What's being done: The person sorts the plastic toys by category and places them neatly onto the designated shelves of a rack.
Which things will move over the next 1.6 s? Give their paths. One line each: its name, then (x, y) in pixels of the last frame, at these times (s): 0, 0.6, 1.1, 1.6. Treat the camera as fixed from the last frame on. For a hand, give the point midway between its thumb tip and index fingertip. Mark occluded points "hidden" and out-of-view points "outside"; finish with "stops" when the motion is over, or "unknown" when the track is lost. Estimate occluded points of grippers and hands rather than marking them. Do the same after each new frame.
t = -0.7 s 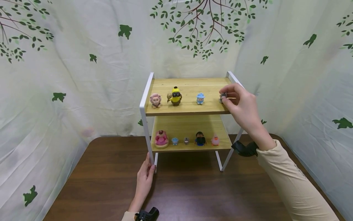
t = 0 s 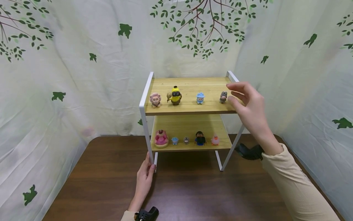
right hand: (224, 92) (237, 104) (246, 118) (246, 130)

